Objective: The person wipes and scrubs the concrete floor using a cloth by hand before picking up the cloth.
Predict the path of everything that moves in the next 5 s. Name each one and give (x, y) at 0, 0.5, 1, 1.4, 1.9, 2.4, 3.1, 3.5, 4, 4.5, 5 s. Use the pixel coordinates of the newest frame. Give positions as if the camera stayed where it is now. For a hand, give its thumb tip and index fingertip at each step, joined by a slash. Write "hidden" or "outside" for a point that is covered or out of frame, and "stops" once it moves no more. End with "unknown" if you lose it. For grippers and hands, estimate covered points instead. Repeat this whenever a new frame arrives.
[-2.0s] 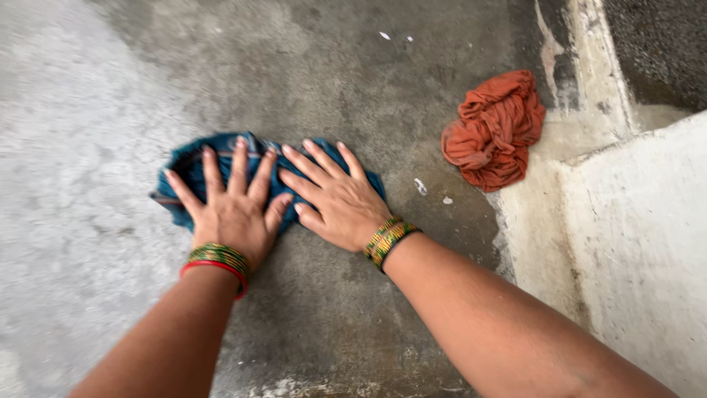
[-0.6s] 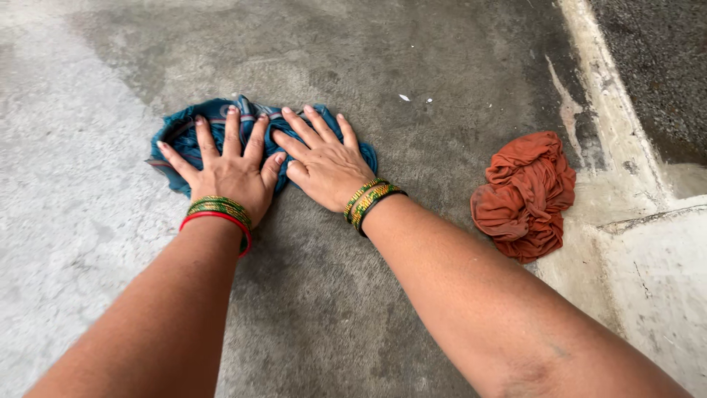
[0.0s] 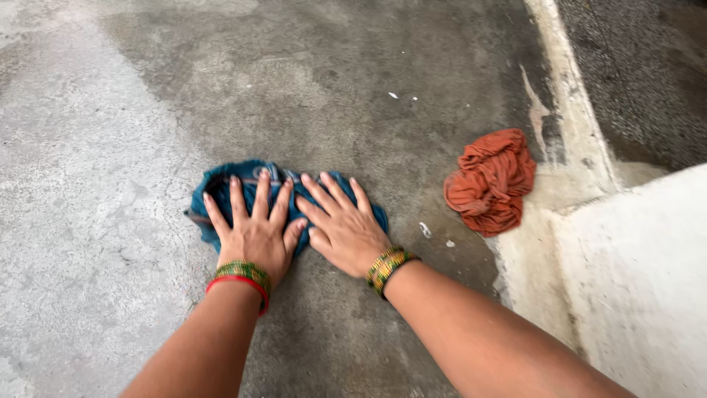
blue cloth: (285, 206) (338, 175) (342, 102) (340, 98) (344, 96) (312, 101) (145, 115) (120, 118) (116, 128) (119, 181) (208, 229)
left hand: (303, 221)/(288, 180) (360, 194)/(348, 155) (358, 112)/(346, 80) (357, 107)/(346, 76) (356, 104)/(347, 74) (323, 114)/(313, 81) (167, 126)/(142, 87) (144, 127)/(123, 89) (139, 138)/(123, 103) (147, 195)/(123, 156) (238, 247)/(215, 199)
right hand: (313, 231)/(300, 197) (369, 205)/(357, 174) (367, 121)/(355, 96) (366, 114)/(355, 90) (365, 110)/(357, 91) (333, 120)/(326, 94) (180, 136)/(165, 96) (155, 140)/(145, 99) (135, 144)/(133, 107) (142, 205)/(136, 165) (237, 268)/(225, 224)

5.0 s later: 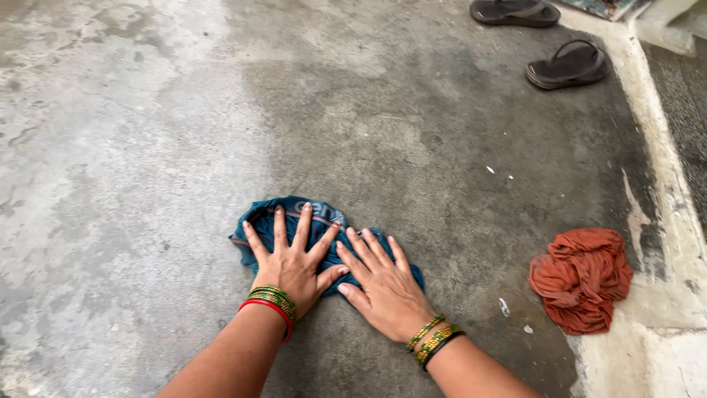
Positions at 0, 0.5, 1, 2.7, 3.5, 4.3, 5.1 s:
blue cloth: (326, 245) (416, 182) (445, 173) (469, 257) outside (193, 370) outside
left hand: (346, 268)/(336, 221) (433, 199)/(420, 161) (462, 187)/(450, 153) unknown
right hand: (342, 288)/(341, 245) (431, 210)/(429, 179) (463, 192)/(461, 168) (487, 273)/(484, 246) outside outside/(208, 353) outside

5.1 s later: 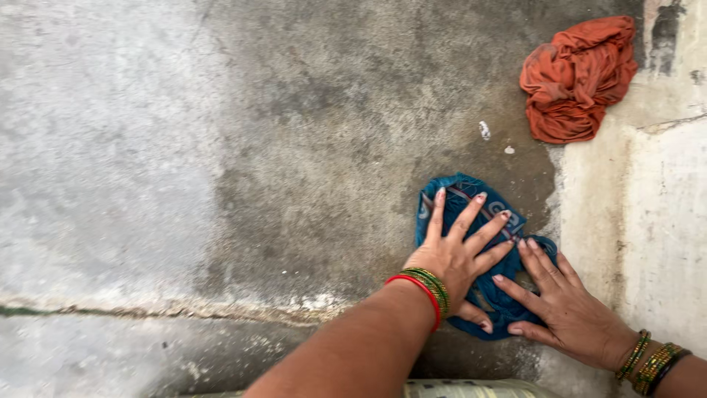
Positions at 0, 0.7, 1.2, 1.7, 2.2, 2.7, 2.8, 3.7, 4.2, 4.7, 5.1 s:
blue cloth: (484, 254) (285, 217) (147, 193) (385, 190) (440, 249) (181, 246) (153, 239) (312, 114) (423, 111) (298, 85) (122, 160)
left hand: (483, 332)/(505, 240) (270, 295)/(291, 191) (157, 266)/(154, 158) (400, 262)/(407, 158) (429, 331)/(456, 219) (188, 337)/(183, 201) (161, 328)/(146, 195) (341, 191)/(334, 69) (439, 189)/(452, 78) (309, 174)/(305, 54) (154, 239)/(103, 115)
right hand: (504, 332)/(489, 275) (298, 304)/(273, 243) (176, 282)/(137, 211) (417, 263)/(395, 205) (453, 315)/(434, 270) (218, 322)/(173, 270) (192, 315)/(143, 263) (357, 182)/(329, 119) (451, 176)/(448, 112) (327, 159)/(319, 42) (174, 226)/(104, 101)

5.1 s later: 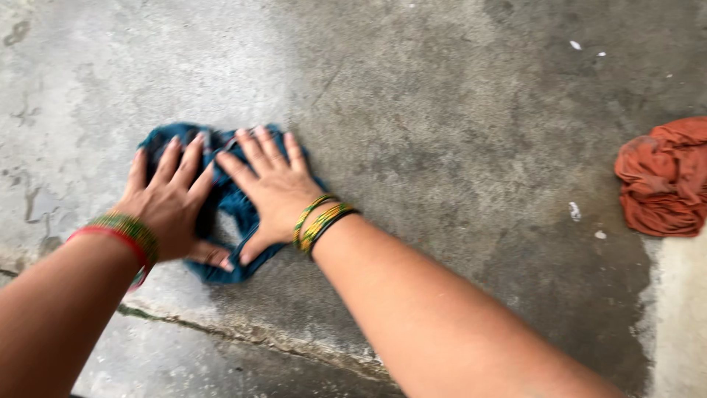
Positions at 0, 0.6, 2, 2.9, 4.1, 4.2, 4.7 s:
blue cloth: (223, 197) (189, 217) (542, 230) (495, 88) (394, 193) (442, 189) (523, 270)
left hand: (229, 269)/(218, 157) (223, 288)/(205, 171) (539, 318)/(577, 190) (485, 158)/(511, 46) (411, 269)/(403, 143) (449, 270)/(453, 146) (497, 357)/(546, 233)
right hand: (250, 261)/(225, 149) (239, 291)/(211, 186) (551, 316)/(576, 205) (500, 167)/(523, 56) (427, 267)/(419, 163) (465, 266)/(465, 164) (521, 357)/(551, 242)

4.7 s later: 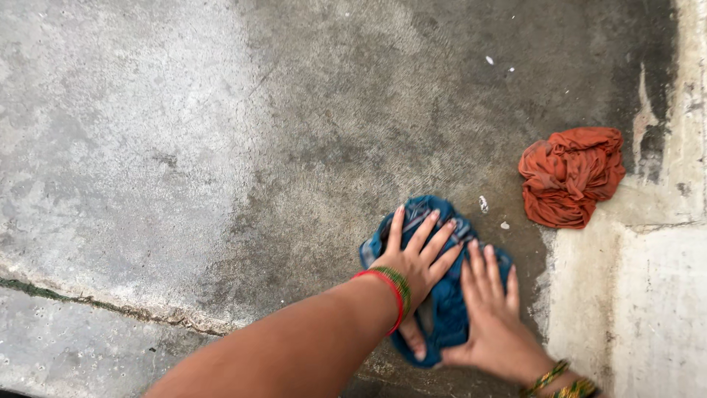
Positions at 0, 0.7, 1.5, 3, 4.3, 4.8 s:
blue cloth: (440, 276) (183, 199) (334, 37) outside (145, 24) outside
left hand: (413, 360)/(459, 242) (182, 280)/(189, 148) (349, 98)/outside outside (168, 16)/outside outside
right hand: (438, 359)/(465, 250) (205, 284)/(205, 153) (362, 107)/(359, 16) (233, 10)/outside (183, 36)/outside outside

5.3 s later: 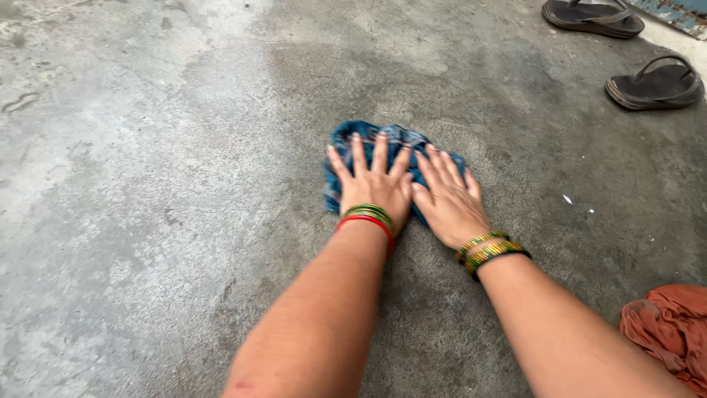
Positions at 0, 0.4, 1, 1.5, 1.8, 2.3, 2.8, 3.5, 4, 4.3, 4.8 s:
blue cloth: (392, 171) (497, 221) (528, 241) (476, 315) (431, 359) (282, 368) (289, 226) (431, 182) (534, 268) (523, 314) (350, 380)
left hand: (411, 176)/(407, 146) (515, 235)/(511, 202) (545, 262)/(557, 226) (493, 342)/(509, 294) outside/(458, 339) (300, 384)/(286, 318) (320, 231)/(306, 186) (449, 195)/(450, 157) (554, 293)/(561, 249) (541, 343)/(553, 295) outside/(367, 343)
right hand: (419, 188)/(423, 154) (520, 249)/(528, 212) (544, 271)/(559, 238) (489, 345)/(512, 298) (444, 396)/(467, 338) (304, 393)/(306, 314) (324, 235)/(320, 188) (457, 205)/(459, 166) (556, 303)/(567, 261) (541, 353)/(560, 306) outside/(384, 342)

